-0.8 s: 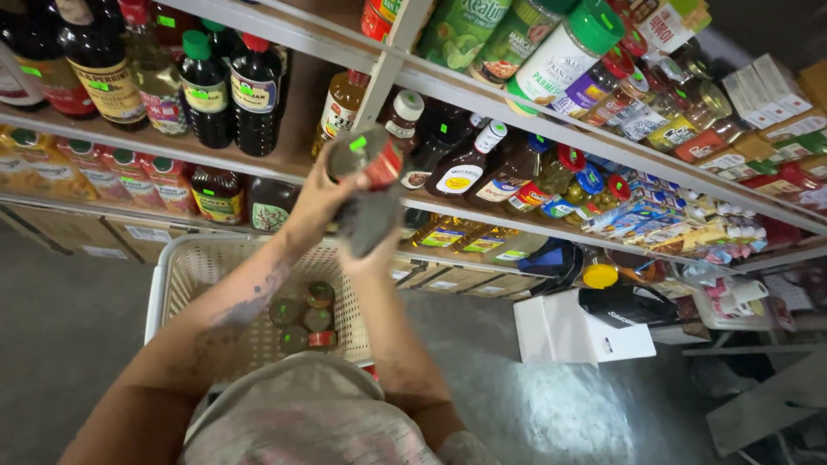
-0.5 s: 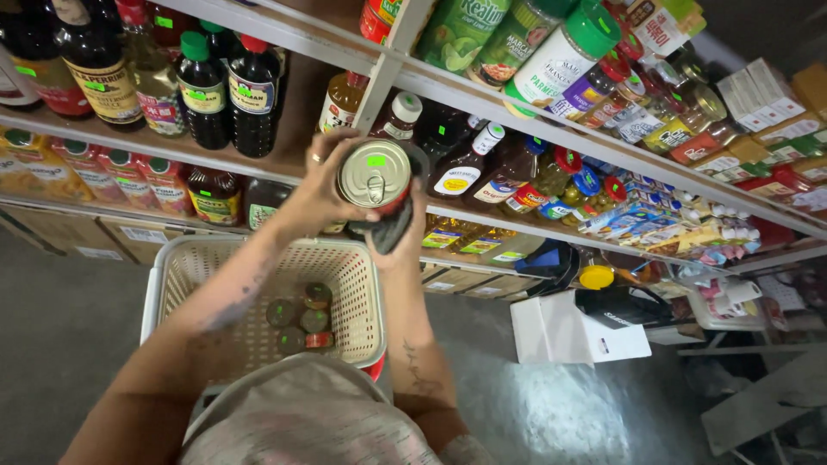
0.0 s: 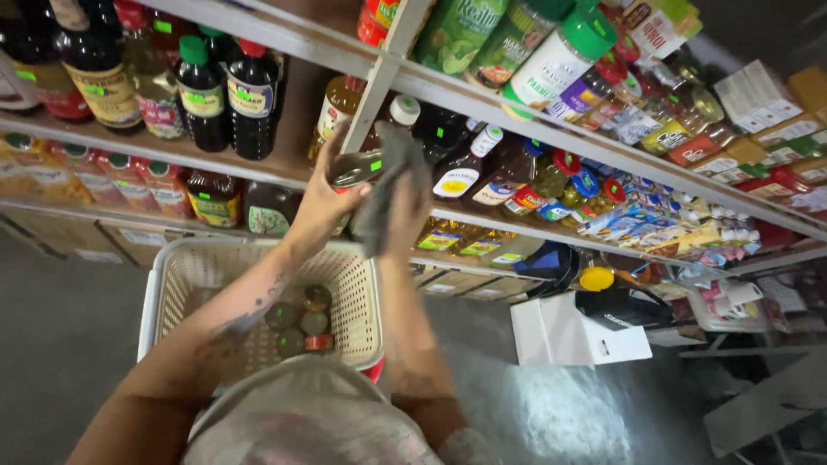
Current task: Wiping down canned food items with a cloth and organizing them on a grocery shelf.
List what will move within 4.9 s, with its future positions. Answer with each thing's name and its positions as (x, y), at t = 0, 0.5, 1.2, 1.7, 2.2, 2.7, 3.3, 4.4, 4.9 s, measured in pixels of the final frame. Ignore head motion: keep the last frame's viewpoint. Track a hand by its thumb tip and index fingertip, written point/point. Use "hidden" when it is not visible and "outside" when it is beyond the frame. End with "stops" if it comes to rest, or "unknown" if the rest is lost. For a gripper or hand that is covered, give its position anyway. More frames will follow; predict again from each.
red-labeled pull-tab can: (358, 169) (367, 176) (364, 144) (369, 155) (369, 184) (381, 170) (369, 174) (349, 143) (365, 155)
dark gray cloth: (392, 187) (403, 193) (387, 171) (376, 196) (404, 186) (417, 166) (392, 183) (405, 191) (375, 190)
left hand: (368, 189)/(333, 119) (380, 219)/(348, 104) (340, 128)/(379, 150) (372, 160)/(368, 137) (380, 225)/(368, 124) (375, 174)/(376, 149) (372, 212)/(353, 110) (379, 180)/(339, 106) (350, 157)/(378, 145)
right hand: (383, 177)/(405, 160) (415, 159)/(385, 139) (345, 199)/(355, 174) (374, 198)/(384, 177) (401, 176)/(409, 167) (415, 175)/(417, 165) (389, 191)/(380, 168) (389, 188)/(410, 162) (415, 154)/(417, 140)

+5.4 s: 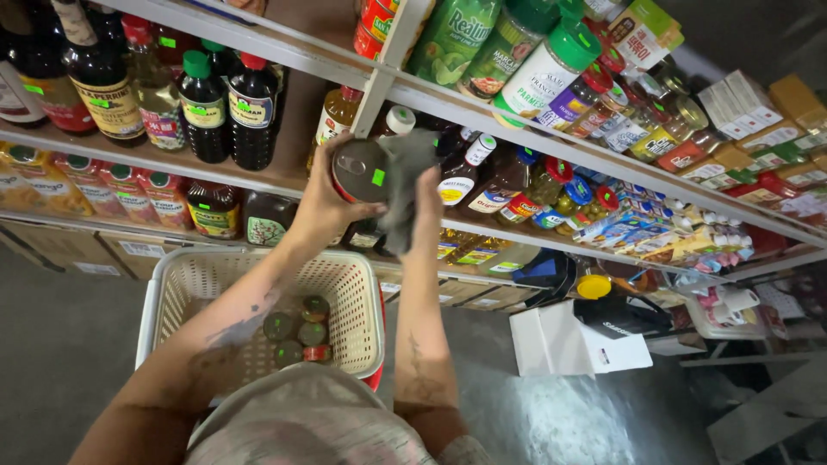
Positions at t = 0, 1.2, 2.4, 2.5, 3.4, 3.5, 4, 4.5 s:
red-labeled pull-tab can: (362, 172) (384, 189) (367, 175) (367, 175) (369, 176) (374, 171) (387, 177) (330, 212)
dark gray cloth: (404, 185) (410, 194) (398, 177) (388, 172) (410, 208) (416, 199) (426, 185) (364, 258)
left hand: (394, 209)/(353, 136) (388, 200)/(383, 144) (380, 205)/(371, 136) (375, 200)/(367, 143) (395, 213)/(354, 138) (388, 196)/(358, 151) (379, 160)/(404, 179) (345, 214)/(316, 202)
right hand: (424, 164)/(407, 157) (417, 179)/(409, 169) (390, 191)/(387, 194) (345, 191)/(376, 160) (419, 173)/(415, 171) (415, 181)/(425, 168) (423, 163)/(439, 154) (370, 230)/(370, 230)

